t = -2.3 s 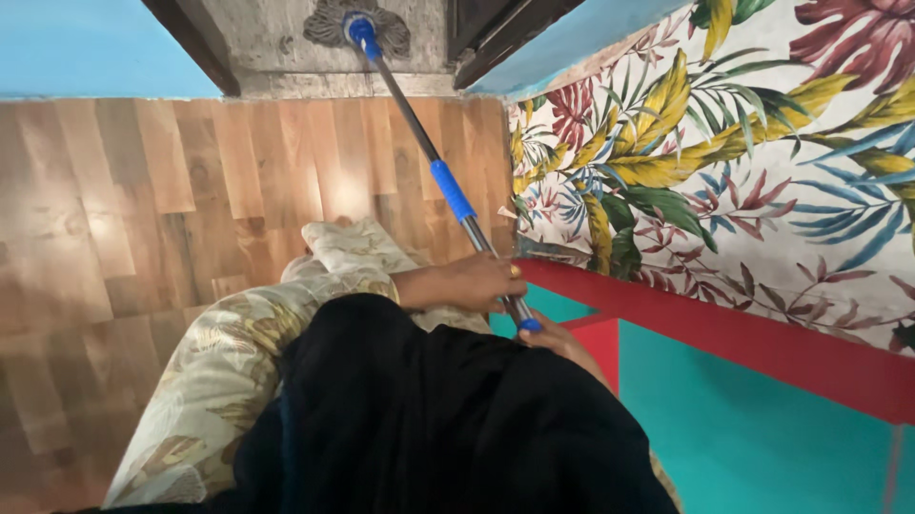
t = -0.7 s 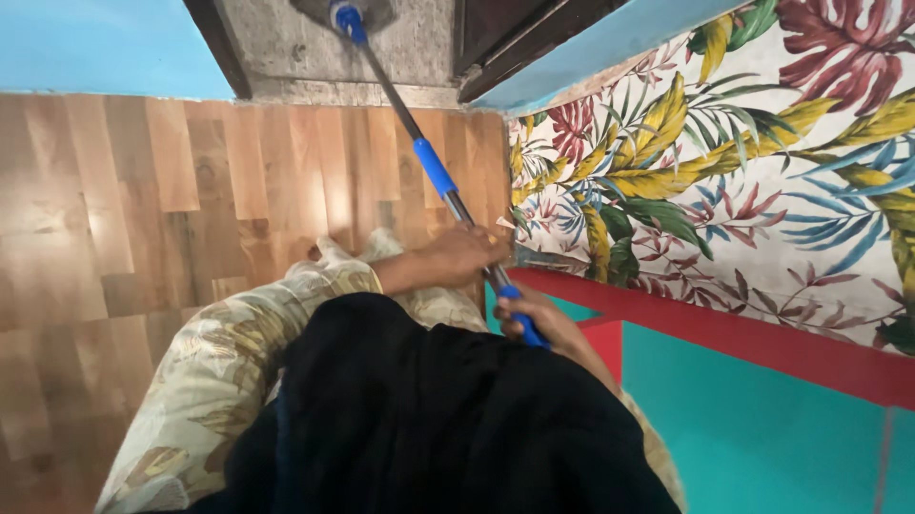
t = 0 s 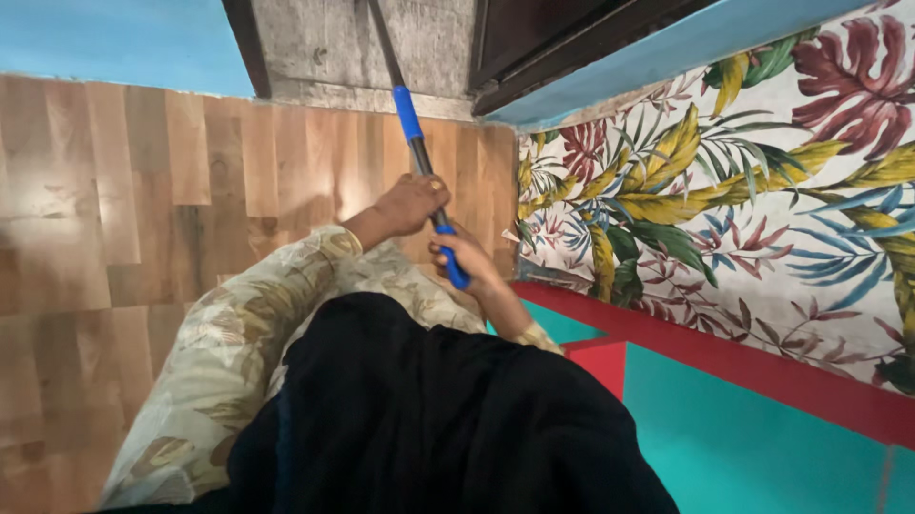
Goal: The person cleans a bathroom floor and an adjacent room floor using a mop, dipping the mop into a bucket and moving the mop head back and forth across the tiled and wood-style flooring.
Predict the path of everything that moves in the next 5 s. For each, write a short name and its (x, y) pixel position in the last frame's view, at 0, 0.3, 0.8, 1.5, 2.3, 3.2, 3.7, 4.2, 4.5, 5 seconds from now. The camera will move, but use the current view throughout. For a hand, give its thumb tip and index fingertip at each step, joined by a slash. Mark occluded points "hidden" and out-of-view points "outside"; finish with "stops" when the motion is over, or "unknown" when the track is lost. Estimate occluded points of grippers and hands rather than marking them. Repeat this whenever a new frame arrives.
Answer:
string mop with blue grips: (407, 113) (435, 163) (407, 136) (423, 174) (310, 25) outside outside outside outside outside
left hand: (429, 212)/(443, 200) (484, 271)/(495, 258) (442, 239)/(455, 229) (475, 269)/(488, 252) (368, 154)/(353, 128) (230, 92)/(217, 85) outside outside outside outside
right hand: (436, 237)/(436, 225) (504, 299)/(500, 291) (455, 268)/(450, 250) (500, 283)/(496, 288) (336, 148)/(314, 154) (221, 101)/(210, 124) (243, 35)/(234, 48) (208, 42)/(202, 49) outside (215, 3)/(208, 6)

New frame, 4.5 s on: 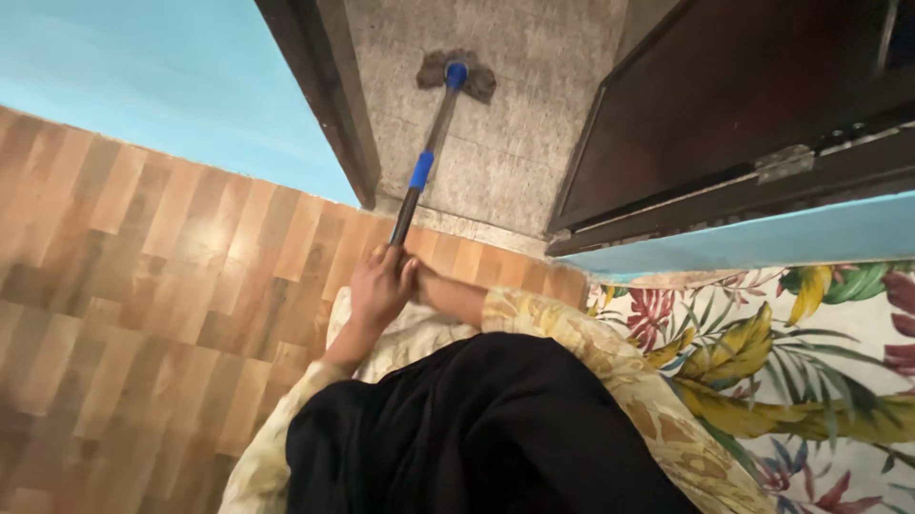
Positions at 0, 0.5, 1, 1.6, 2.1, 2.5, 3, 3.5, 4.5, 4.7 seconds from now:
string mop with blue grips: (422, 170) (416, 185) (422, 151) (420, 169) (443, 147) (379, 217) (400, 220) (389, 284) (368, 270) (367, 228)
left hand: (414, 264)/(404, 257) (398, 293)/(392, 274) (425, 238)/(418, 230) (415, 275)/(415, 260) (434, 253)/(418, 241) (380, 339)/(358, 322) (405, 323)/(395, 307) (372, 419)/(362, 382) (331, 407)/(325, 366) (344, 351)/(338, 319)
right hand: (389, 250)/(388, 263) (377, 293)/(371, 293) (395, 238)/(388, 237) (397, 269)/(389, 267) (428, 219)/(424, 231) (369, 305)/(377, 322) (419, 295)/(400, 270) (384, 370)/(377, 358) (340, 361)/(342, 355) (353, 310)/(350, 305)

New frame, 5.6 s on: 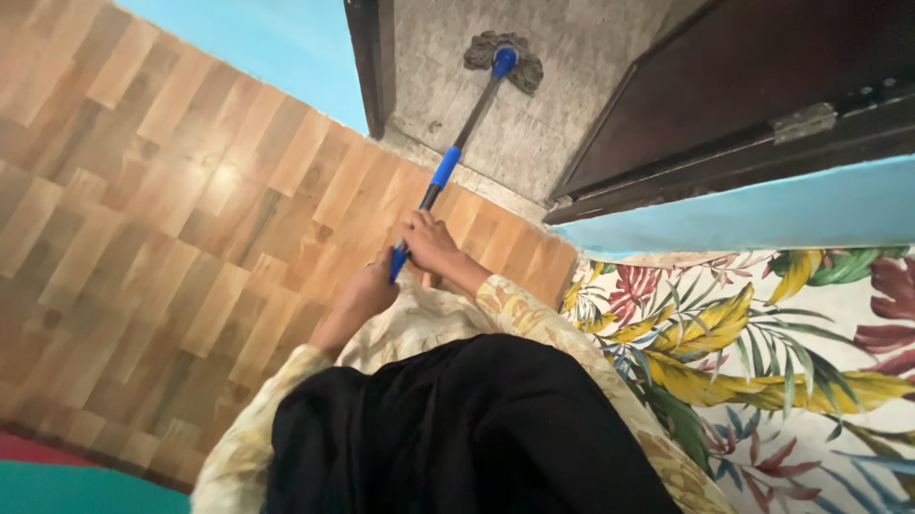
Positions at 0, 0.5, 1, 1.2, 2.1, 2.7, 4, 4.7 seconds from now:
string mop with blue grips: (446, 167) (420, 226) (430, 216) (438, 203) (435, 183) (417, 216) (430, 198) (416, 232)
left hand: (388, 285)/(387, 248) (353, 361)/(348, 312) (372, 333)/(370, 295) (385, 315)/(384, 281) (382, 291)/(376, 263) (360, 358)/(344, 317) (389, 310)/(378, 279) (342, 379)/(334, 334)
right hand: (405, 254)/(402, 240) (367, 334)/(362, 318) (388, 307)/(373, 301) (403, 289)/(392, 271) (402, 271)/(389, 246) (371, 317)/(364, 305) (400, 290)/(390, 272) (365, 340)/(363, 323)

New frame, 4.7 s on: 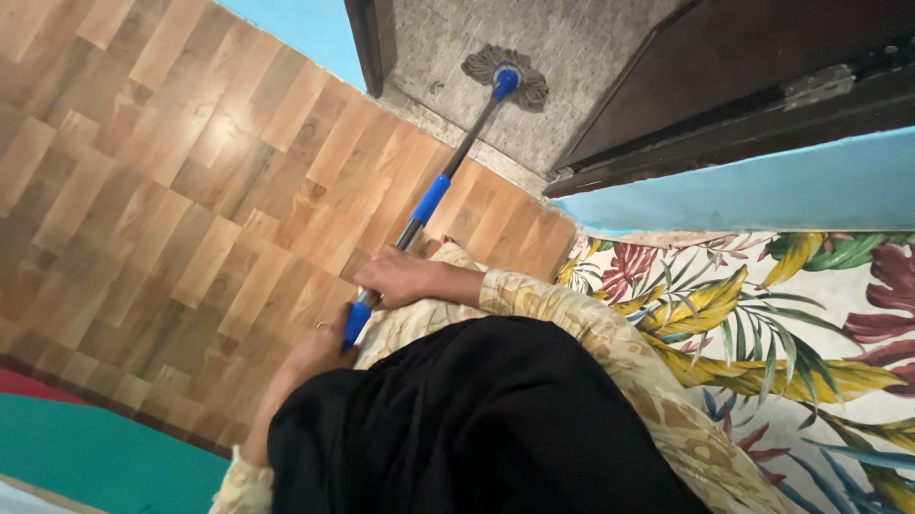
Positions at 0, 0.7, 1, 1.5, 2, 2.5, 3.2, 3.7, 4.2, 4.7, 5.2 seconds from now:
string mop with blue grips: (430, 200) (440, 175) (421, 201) (453, 147) (434, 205) (458, 160) (436, 180) (452, 165) (473, 138) (549, 184) (585, 168)
left hand: (353, 347)/(345, 301) (360, 314)/(355, 267) (335, 349)/(325, 302) (387, 267)/(376, 232) (340, 347)/(332, 300) (387, 270)/(376, 238) (358, 304)/(351, 268) (366, 292)/(356, 254) (400, 248)/(390, 214) (518, 338)/(524, 295) (544, 332)/(556, 303)
right hand: (377, 309)/(375, 292) (383, 275)/(378, 263) (356, 309)/(356, 295) (394, 242)/(388, 223) (359, 312)/(362, 301) (386, 255)/(380, 238) (362, 287)/(351, 276) (392, 259)/(374, 245) (417, 242)/(412, 216) (535, 299)/(519, 303) (584, 263)/(576, 267)

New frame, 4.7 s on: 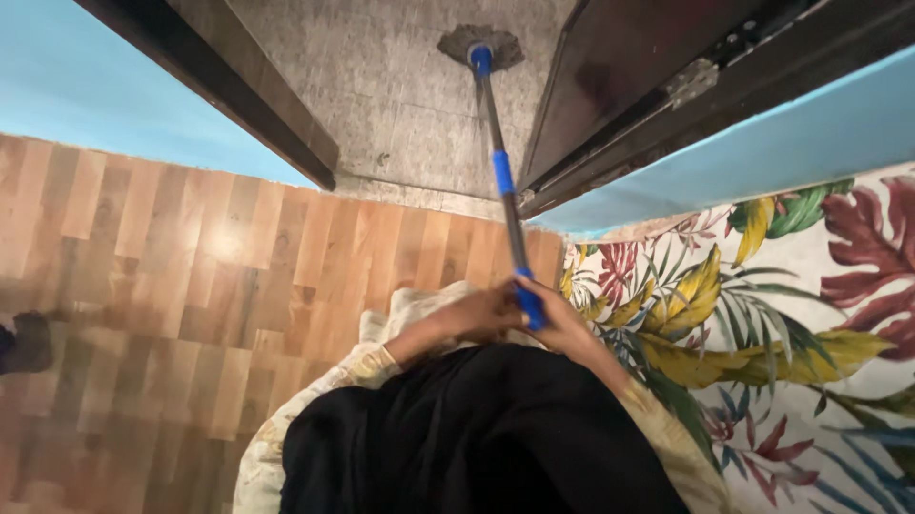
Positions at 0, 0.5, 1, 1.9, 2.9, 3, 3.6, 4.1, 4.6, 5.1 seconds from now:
string mop with blue grips: (503, 173) (539, 154) (527, 141) (489, 63) (502, 18) (496, 8) outside outside outside outside
left hand: (518, 319)/(516, 282) (541, 307)/(547, 278) (574, 277)/(581, 240) (476, 228)/(503, 189) (514, 193)/(529, 152) (504, 183)/(524, 141) (438, 79)/(462, 38) outside outside outside
right hand: (525, 280)/(514, 290) (569, 240)/(564, 247) (542, 241)/(542, 246) (487, 189)/(481, 191) (520, 155)/(514, 162) (512, 144)/(507, 152) (465, 48)/(454, 52) outside outside outside

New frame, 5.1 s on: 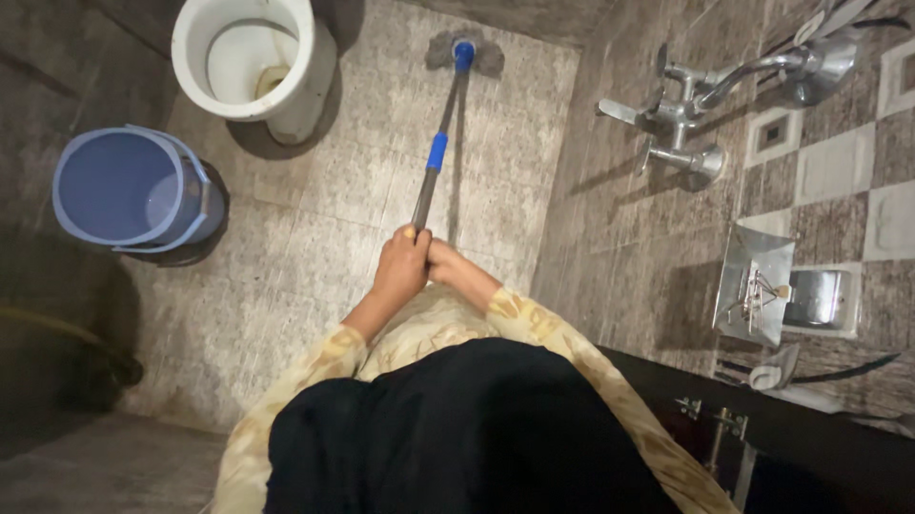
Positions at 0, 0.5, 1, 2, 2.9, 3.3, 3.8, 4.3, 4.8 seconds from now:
string mop with blue grips: (437, 151) (423, 197) (440, 158) (428, 183) (428, 206) (402, 244) (427, 192) (417, 253) (439, 204)
left hand: (424, 260)/(428, 240) (391, 319)/(395, 290) (416, 256)/(411, 236) (396, 297)/(399, 260) (390, 327)/(386, 294) (338, 402)/(338, 346) (385, 314)/(383, 281) (346, 405)/(339, 359) (387, 317)/(387, 285)
right hand: (417, 276)/(403, 256) (377, 304)/(364, 305) (398, 242)/(391, 247) (405, 265)/(409, 266) (396, 305)/(387, 289) (346, 374)/(346, 349) (382, 295)/(389, 284) (349, 379)/(357, 357) (393, 297)/(389, 282)

